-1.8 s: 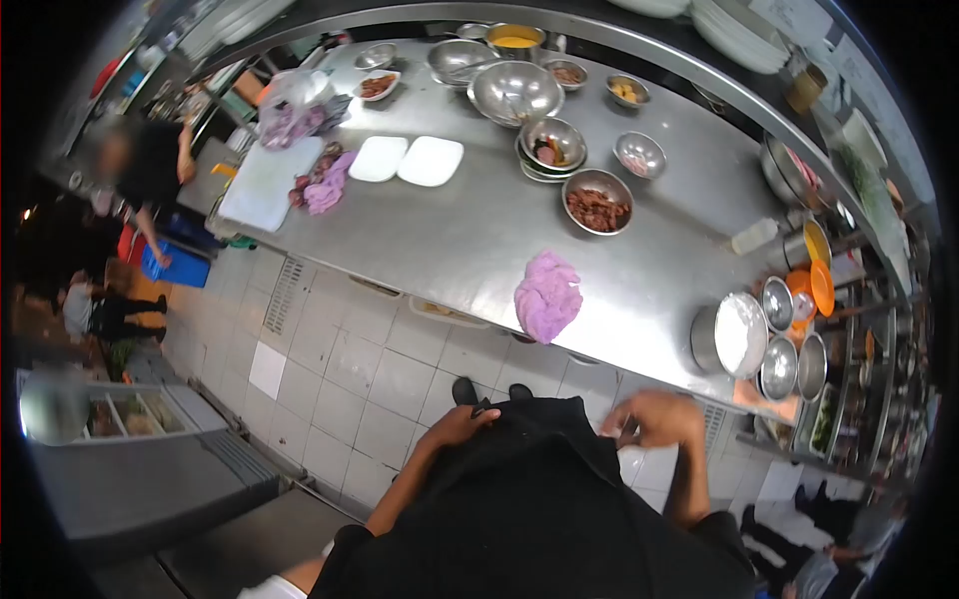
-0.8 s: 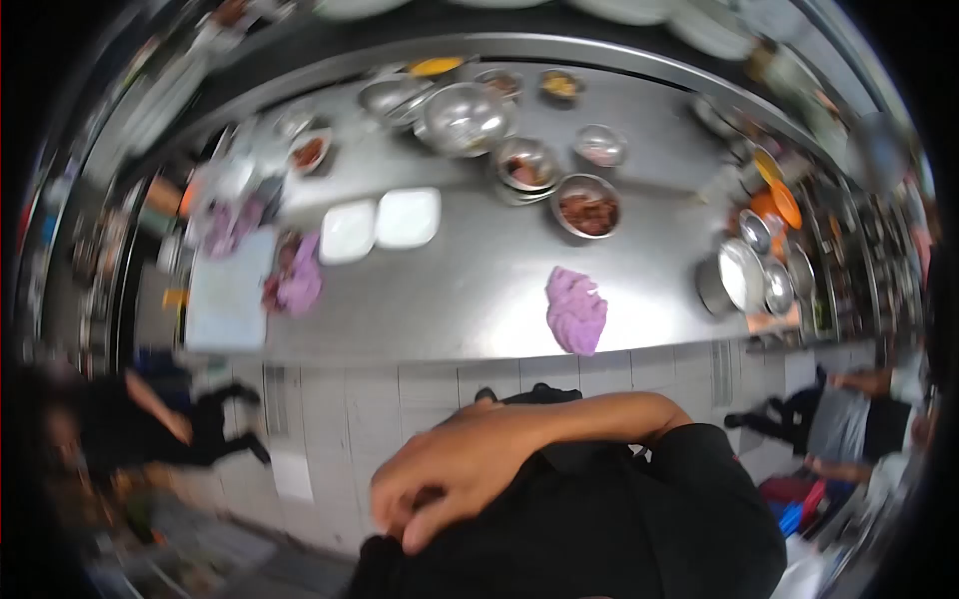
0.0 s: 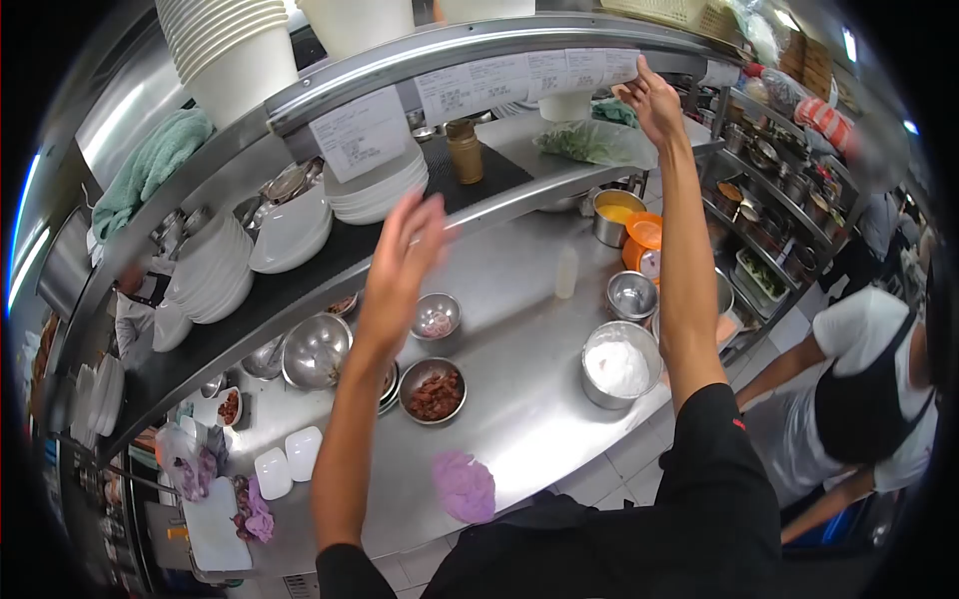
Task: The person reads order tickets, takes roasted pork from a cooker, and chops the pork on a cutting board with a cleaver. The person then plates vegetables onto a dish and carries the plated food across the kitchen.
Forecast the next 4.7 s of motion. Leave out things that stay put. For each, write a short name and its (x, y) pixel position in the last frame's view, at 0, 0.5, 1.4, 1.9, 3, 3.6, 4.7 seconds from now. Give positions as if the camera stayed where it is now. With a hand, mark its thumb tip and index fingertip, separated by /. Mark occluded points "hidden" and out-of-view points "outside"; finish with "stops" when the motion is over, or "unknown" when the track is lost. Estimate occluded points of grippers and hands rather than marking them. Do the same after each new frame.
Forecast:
row of white order tickets: (472, 85) (465, 88) (391, 113) (387, 111) (387, 111) hidden hidden
white paper order ticket: (587, 69) (576, 74) (501, 88) (511, 97) (545, 96) hidden hidden
overlapping white order tickets: (622, 66) (611, 68) (544, 68) (544, 78) hidden hidden hidden
left hand: (428, 216)/(426, 190) (481, 88)/(471, 88) (411, 112)/(410, 121) (501, 115)/(501, 123) (493, 103)/(502, 115) (358, 426)/(374, 408) (234, 429)/(235, 429)
right hand: (642, 59)/(630, 60) (593, 74)/(581, 70) (513, 89)/(506, 89) (528, 91)/(524, 99) (547, 72)/(536, 70) (565, 49)/(571, 67) (218, 385)/(212, 375)

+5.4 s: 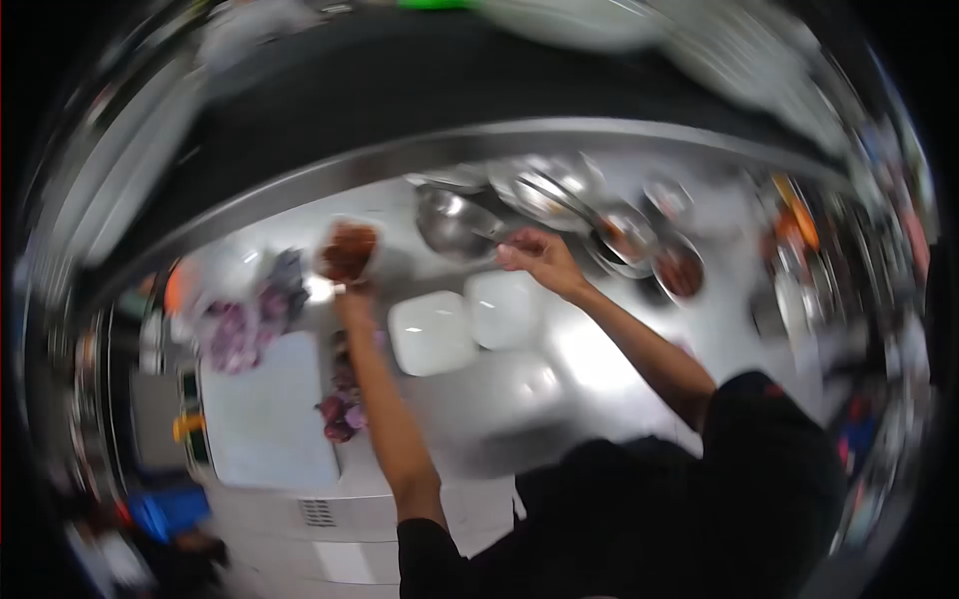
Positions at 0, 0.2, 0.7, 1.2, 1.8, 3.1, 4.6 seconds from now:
white square dish of glazed meat: (348, 252) (373, 246) (695, 320) (831, 364) (863, 394) (891, 416) hidden
empty steel mixing bowl: (457, 223) (632, 321) (766, 389) (851, 447) (854, 484) hidden (868, 416)
left hand: (351, 275)/(349, 268) (366, 278)/(363, 269) (679, 351)/(669, 334) (822, 368)/(820, 356) (862, 389)/(860, 385) (889, 414)/(888, 413) (869, 437)/(865, 439)
right hand: (506, 246)/(506, 243) (649, 360)/(654, 356) (759, 422)/(764, 416) (836, 454)/(838, 457) (850, 483)/(847, 489) (841, 467)/(839, 468) (870, 406)/(868, 405)

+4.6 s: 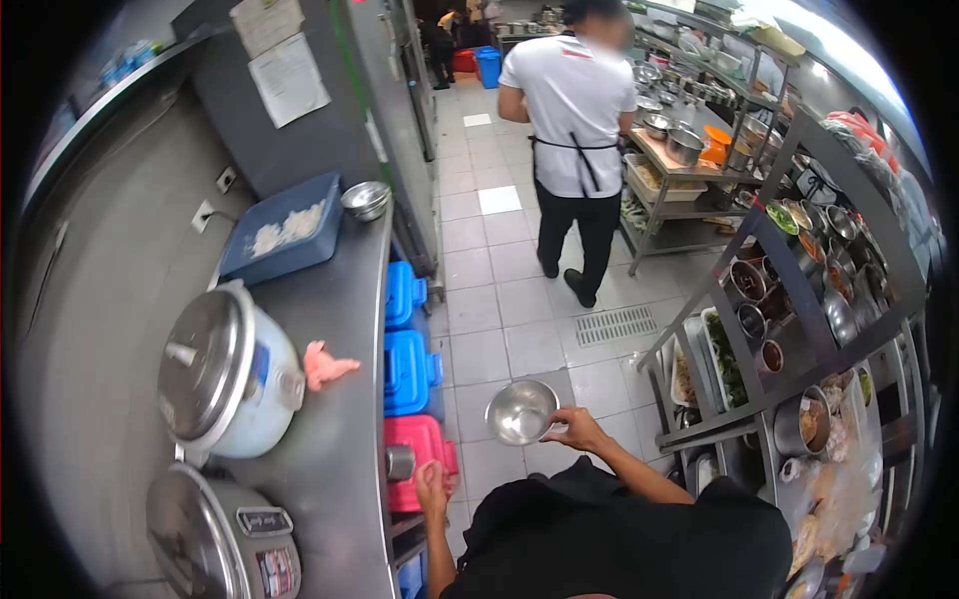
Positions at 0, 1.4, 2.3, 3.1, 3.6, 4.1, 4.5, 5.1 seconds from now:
empty steel mixing bowl: (521, 412) (661, 111) (659, 122) stops
purple cleaning cloth: (601, 90) (601, 90) (602, 92) (601, 101) (604, 97) (611, 95) (610, 79) (610, 71)
left hand: (437, 460)/(436, 460) (586, 135)/(580, 139) (599, 70)/(600, 76) (641, 80)/(643, 88) (590, 77)/(591, 79) (605, 92)/(610, 90) (610, 82)/(613, 80) (619, 72)/(622, 73)
right hand: (546, 436)/(552, 421) (676, 113)/(679, 117) (628, 84)/(633, 92) (651, 93)/(652, 100) (603, 89)/(611, 88) (653, 59)/(655, 62) (654, 70)/(657, 74) (644, 82)/(646, 84)

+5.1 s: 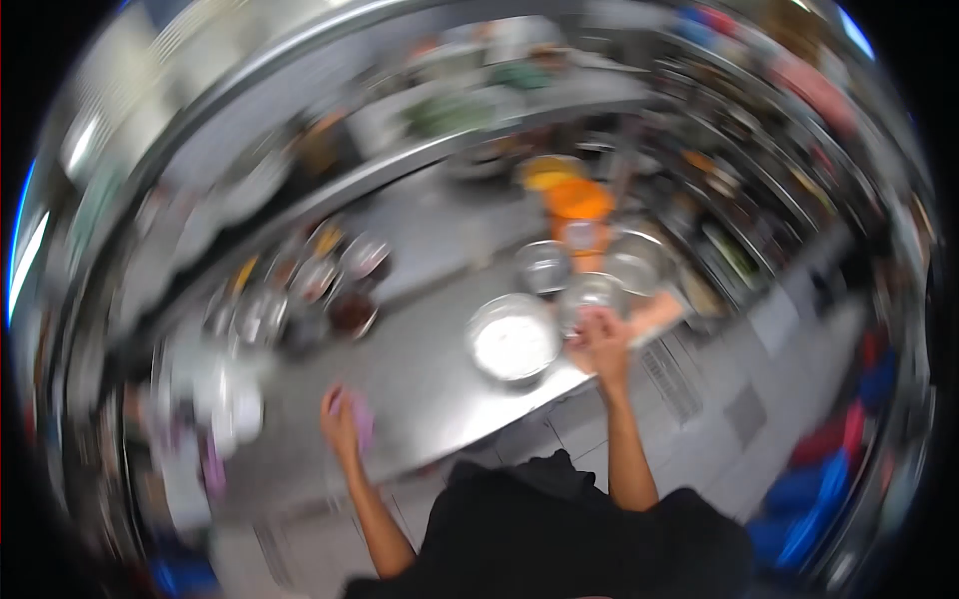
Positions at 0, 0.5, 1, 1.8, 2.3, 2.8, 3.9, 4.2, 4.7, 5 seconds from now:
white paper order ticket: (621, 15) (621, 15) (621, 15) (579, 14) (535, 18) (533, 15) (505, 17) stops
overlapping white order tickets: hidden (652, 20) (652, 20) (652, 20) (652, 20) (645, 18) (578, 12) (569, 10) stops
left hand: (346, 392)/(339, 381) (390, 376)/(384, 370) (415, 261)/(413, 250) (400, 409)/(400, 406) (437, 364)/(437, 362) (438, 216)/(442, 210) (493, 12)/(489, 25) (488, 19)/(487, 28) (481, 20)/(485, 29) (436, 99)/(419, 93)
right hand: (587, 310)/(580, 308) (580, 399)/(578, 398) (633, 257)/(624, 253) (567, 3)/(569, 6) (522, 7)/(515, 15) (662, 23)/(635, 30) (605, 10)/(598, 13) (568, 23)/(560, 23) (572, 36)/(569, 31) (609, 148)/(607, 133)

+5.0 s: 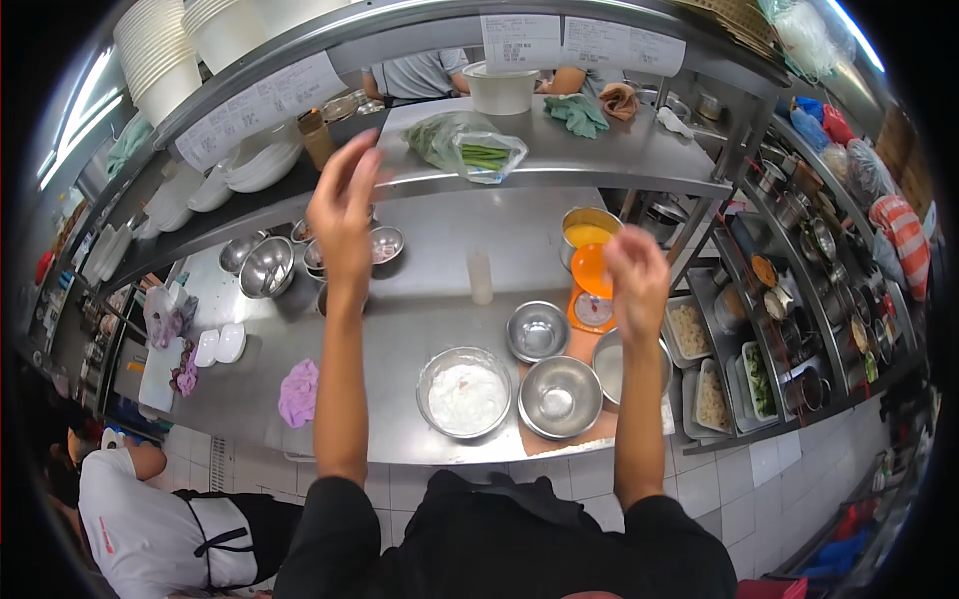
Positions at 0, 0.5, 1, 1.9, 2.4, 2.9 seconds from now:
purple cleaning cloth: (298, 392) (301, 386) (221, 426) hidden hidden hidden
left hand: (371, 150)/(370, 133) (292, 366)/(289, 364) (191, 502)/(192, 497) (177, 540)/(176, 543) (107, 448)/(106, 448) (87, 423)/(87, 424)
right hand: (611, 247)/(619, 225) (502, 375)/(498, 398) (224, 437)/(221, 423) (121, 447)/(124, 444) (106, 418)/(108, 417) (87, 382)/(87, 381)

